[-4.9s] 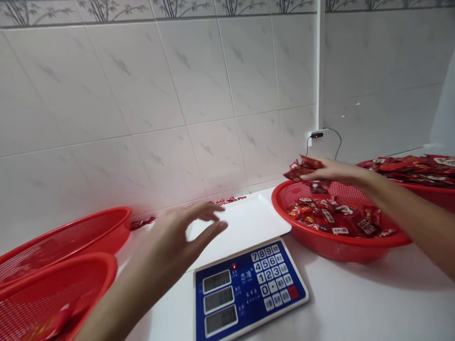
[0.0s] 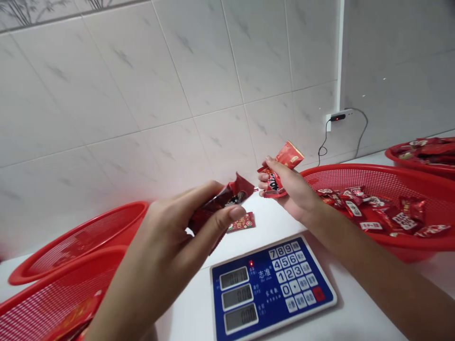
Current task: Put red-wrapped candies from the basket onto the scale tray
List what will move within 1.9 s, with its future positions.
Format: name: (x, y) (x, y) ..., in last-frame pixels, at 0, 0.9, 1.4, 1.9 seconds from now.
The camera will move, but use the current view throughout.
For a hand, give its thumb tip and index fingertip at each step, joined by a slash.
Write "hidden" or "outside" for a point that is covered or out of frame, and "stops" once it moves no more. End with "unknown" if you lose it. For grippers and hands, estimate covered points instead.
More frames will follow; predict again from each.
handful of red-wrapped candies: (277, 175) (273, 185) (270, 183) (268, 182)
dark red wrapped candy: hidden hidden (220, 197) (226, 183)
orange-red candy packet: (288, 156) (285, 163) (276, 162) (272, 164)
right hand: (261, 157)/(266, 168) (247, 162)/(248, 177) (255, 157)/(248, 181) (252, 168)/(243, 187)

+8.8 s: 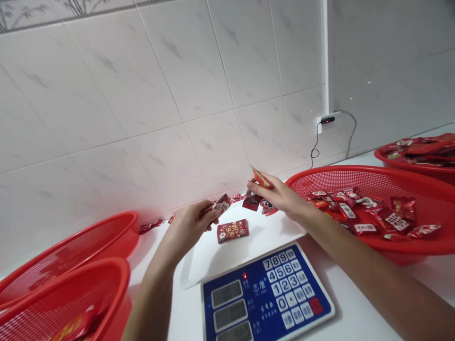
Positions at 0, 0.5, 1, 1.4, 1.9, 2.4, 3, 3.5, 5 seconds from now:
handful of red-wrapped candies: (259, 193) (250, 213) (266, 189) (262, 183) (252, 193) (253, 198) (264, 190) (258, 197) (265, 198)
orange-red candy packet: (261, 178) (247, 204) (226, 211) (241, 229) stops
red and black candy packet: hidden hidden (261, 193) (256, 188) (239, 195) (238, 196) (242, 219) (257, 238) (257, 238)
red candy packet with bold lettering: hidden hidden hidden hidden hidden hidden (265, 192) (258, 198) (227, 241)
left hand: (222, 210)/(221, 219) (237, 210)/(239, 194) (217, 200)/(215, 210) (209, 197)/(206, 190) (245, 208)/(243, 207) (239, 205)/(239, 213) (232, 214)/(225, 232) (257, 221)/(251, 213) (220, 205)/(215, 210)
right hand: (243, 188)/(251, 189) (243, 213)/(236, 209) (249, 187)/(251, 188) (248, 175)/(253, 175) (237, 180)/(238, 182) (230, 189)/(236, 188) (253, 174)/(250, 173) (246, 176)/(241, 177) (243, 181)/(244, 183)

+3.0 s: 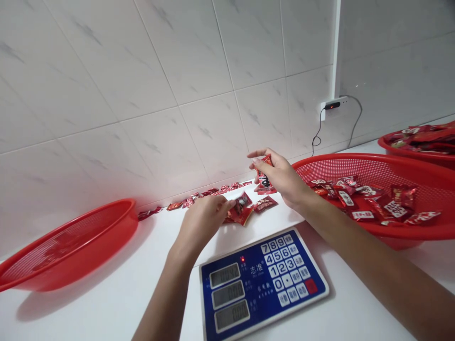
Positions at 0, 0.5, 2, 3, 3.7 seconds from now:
handful of red-wrapped candies: (264, 175) (257, 182) (264, 183) (265, 179) (323, 134)
red and black candy packet: (240, 205) (255, 223) (255, 223) (255, 223) (259, 206)
red candy packet with bold lettering: (264, 178) (257, 183) (224, 226) (224, 226) hidden
left hand: (229, 199)/(223, 217) (255, 205)/(249, 197) (216, 190)/(212, 196) (224, 190)/(217, 190) (267, 212)/(262, 206)
right hand: (252, 159)/(249, 157) (245, 160)/(240, 160) (241, 165)/(242, 168) (249, 163)/(246, 160) (314, 118)/(312, 102)

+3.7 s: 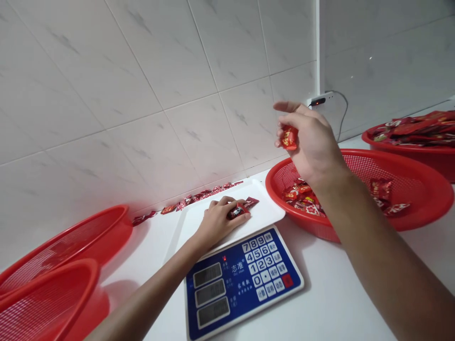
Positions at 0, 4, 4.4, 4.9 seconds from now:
handful of red-wrapped candies: hidden (330, 157) (251, 162) (239, 195)
left hand: (248, 213)/(246, 208) (151, 202)/(159, 197) (225, 203)/(212, 169) (202, 208)/(202, 209)
right hand: (278, 123)/(274, 109) (318, 164)/(315, 154) (251, 173)/(247, 162) (215, 181)/(222, 173)

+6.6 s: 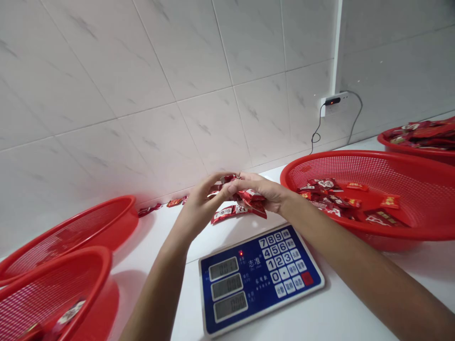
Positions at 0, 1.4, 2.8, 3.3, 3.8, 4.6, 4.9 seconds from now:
handful of red-wrapped candies: (249, 197) (252, 190) (251, 191) (245, 197) (245, 171) (245, 203) (245, 203)
red candy with white print: (222, 185) (226, 191) (227, 201) stops
small red candy with white label: hidden hidden hidden (238, 189) (211, 206) (203, 186) (217, 175)
left hand: (237, 185)/(238, 178) (219, 193)/(221, 192) (214, 198)/(218, 197) (241, 191)/(242, 182) (219, 205)/(216, 202) (206, 187)/(202, 174) (224, 180)/(212, 163)
right hand: (225, 190)/(225, 184) (229, 172)/(233, 171) (234, 165)/(238, 166) (228, 168)/(231, 175) (246, 159)/(249, 157) (247, 175)/(243, 160) (212, 182)/(204, 173)

